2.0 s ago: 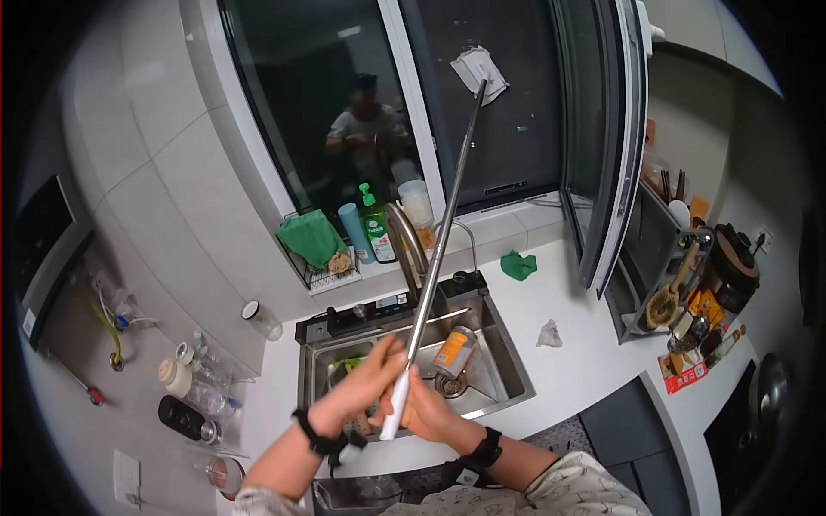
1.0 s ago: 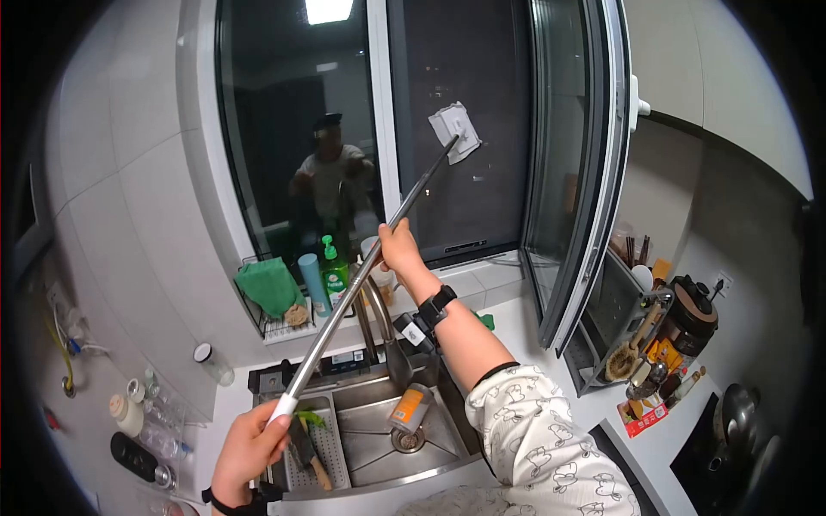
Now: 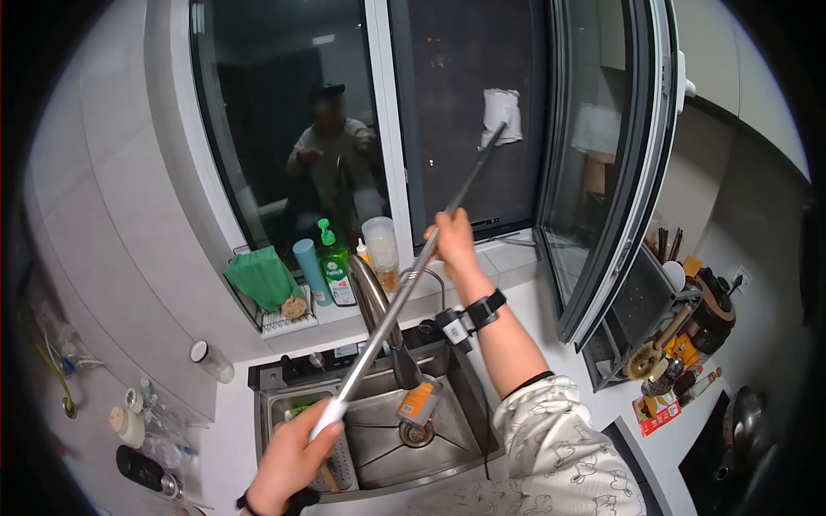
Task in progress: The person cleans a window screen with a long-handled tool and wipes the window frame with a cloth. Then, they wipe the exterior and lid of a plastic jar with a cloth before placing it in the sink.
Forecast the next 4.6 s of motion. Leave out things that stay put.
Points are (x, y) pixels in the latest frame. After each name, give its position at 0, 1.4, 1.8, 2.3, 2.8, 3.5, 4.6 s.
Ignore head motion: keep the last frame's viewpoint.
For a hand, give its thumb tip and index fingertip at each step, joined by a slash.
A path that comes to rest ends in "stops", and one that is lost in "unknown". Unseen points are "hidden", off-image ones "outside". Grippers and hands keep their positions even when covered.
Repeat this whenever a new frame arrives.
long-handled flat mop with white wipe: (423, 258) (427, 285) (443, 299) (445, 306) (449, 309) (458, 315) (444, 282)
left hand: (337, 429)/(336, 408) (352, 460)/(345, 439) (377, 454)/(369, 435) (381, 488)/(373, 467) (392, 480)/(381, 464) (400, 488)/(392, 470) (392, 479)/(381, 460)
right hand: (441, 212)/(442, 216) (431, 256)/(435, 258) (453, 260)/(452, 263) (437, 296)/(437, 293) (441, 306)/(440, 302) (449, 320)/(450, 319) (437, 267)/(436, 275)

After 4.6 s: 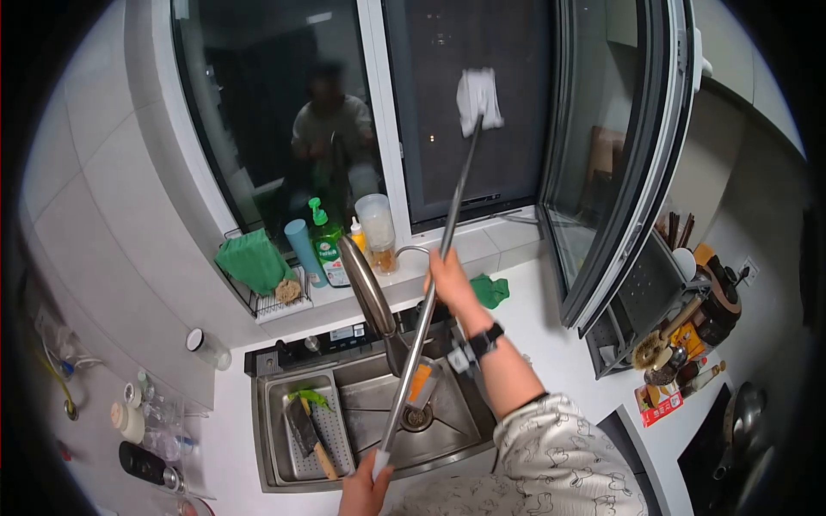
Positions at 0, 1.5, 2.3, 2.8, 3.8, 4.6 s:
long-handled flat mop with white wipe: (440, 264) (469, 244) (452, 281) (404, 233) (524, 276) (577, 252)
left hand: (386, 473)/(375, 453) (393, 429)/(383, 409) (394, 478)/(382, 457) (380, 466)/(365, 447) (540, 452)/(530, 449) (594, 285)/(583, 283)
right hand: (433, 248)/(432, 256) (461, 224)/(458, 232) (442, 262)/(440, 271) (396, 212)/(396, 221) (542, 417)/(526, 409) (603, 429)/(601, 443)

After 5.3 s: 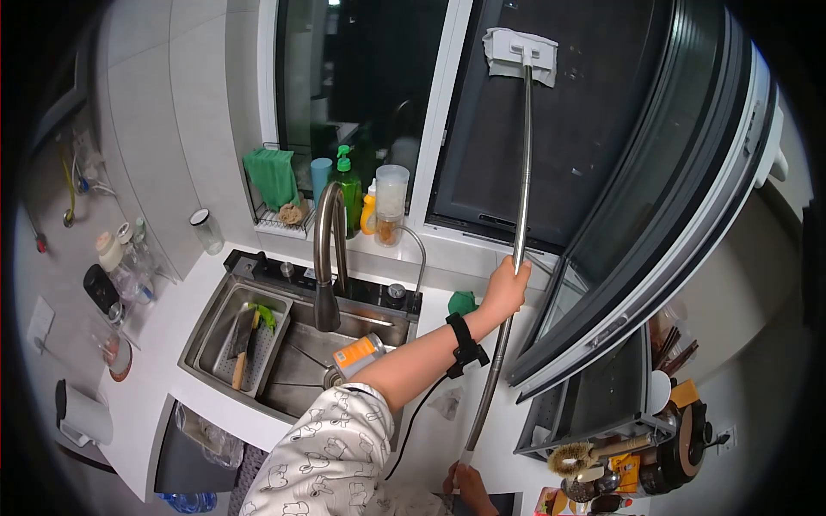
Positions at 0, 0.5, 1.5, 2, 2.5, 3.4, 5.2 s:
long-handled flat mop with white wipe: (520, 245) (507, 259) (508, 275) (481, 321) (513, 343) (471, 323) (516, 330)
left hand: (530, 262)/(523, 272) (512, 297)/(506, 307) (518, 304)/(510, 313) (491, 366)/(485, 373) (509, 392)/(507, 388) (476, 383)/(466, 385) (509, 406)/(496, 367)
right hand: (463, 461)/(450, 475) (460, 467)/(450, 482) (468, 465)/(451, 483) (456, 505)/(450, 504) outside (455, 497)/(454, 498) outside

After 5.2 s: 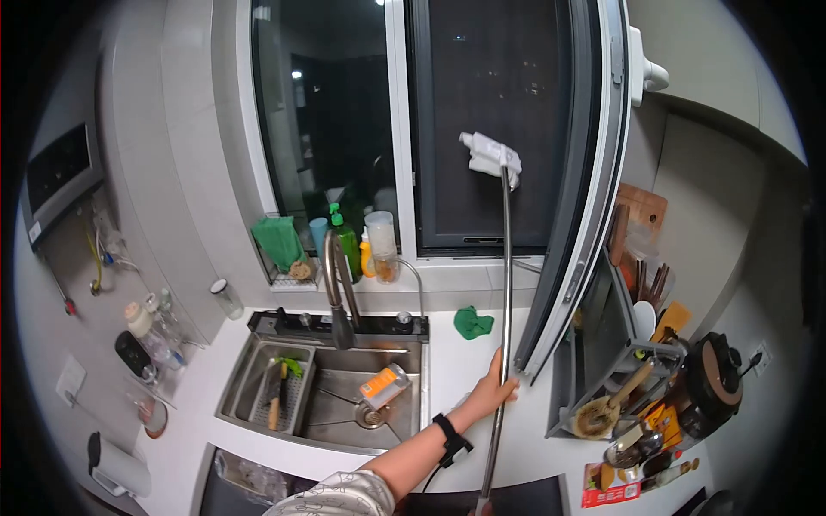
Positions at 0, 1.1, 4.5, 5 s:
long-handled flat mop with white wipe: (507, 316) (437, 301) hidden hidden
left hand: (516, 378)/(497, 350) (269, 419)/(279, 414) unknown
right hand: outside (383, 449)/(401, 436) unknown

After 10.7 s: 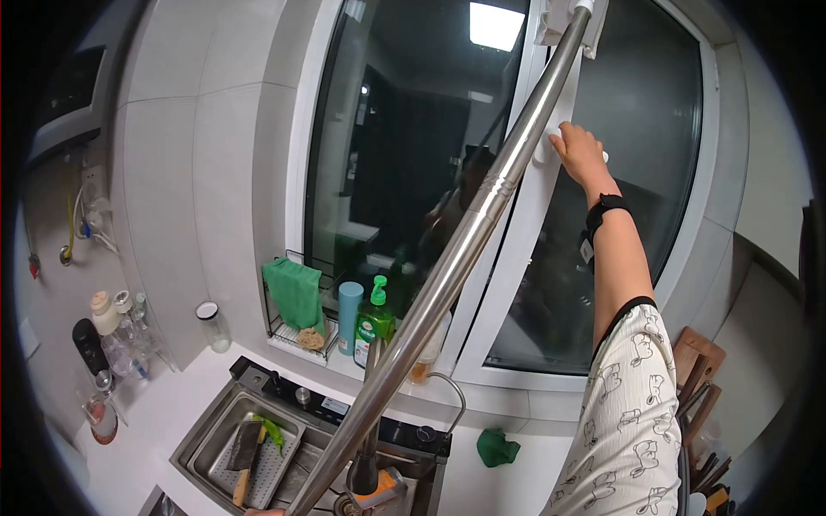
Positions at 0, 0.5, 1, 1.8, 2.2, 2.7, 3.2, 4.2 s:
long-handled flat mop with white wipe: (467, 239) (444, 262) (367, 248) (394, 462) outside outside outside outside
white-framed window sash with handle: (607, 193) (577, 209) (601, 216) (567, 395) stops
left hand: outside (312, 484)/(300, 493) (316, 509)/outside outside outside outside outside outside
right hand: (552, 137)/(562, 135) (539, 134)/(555, 140) (544, 154)/(549, 154) (579, 514)/(560, 504) outside outside outside outside

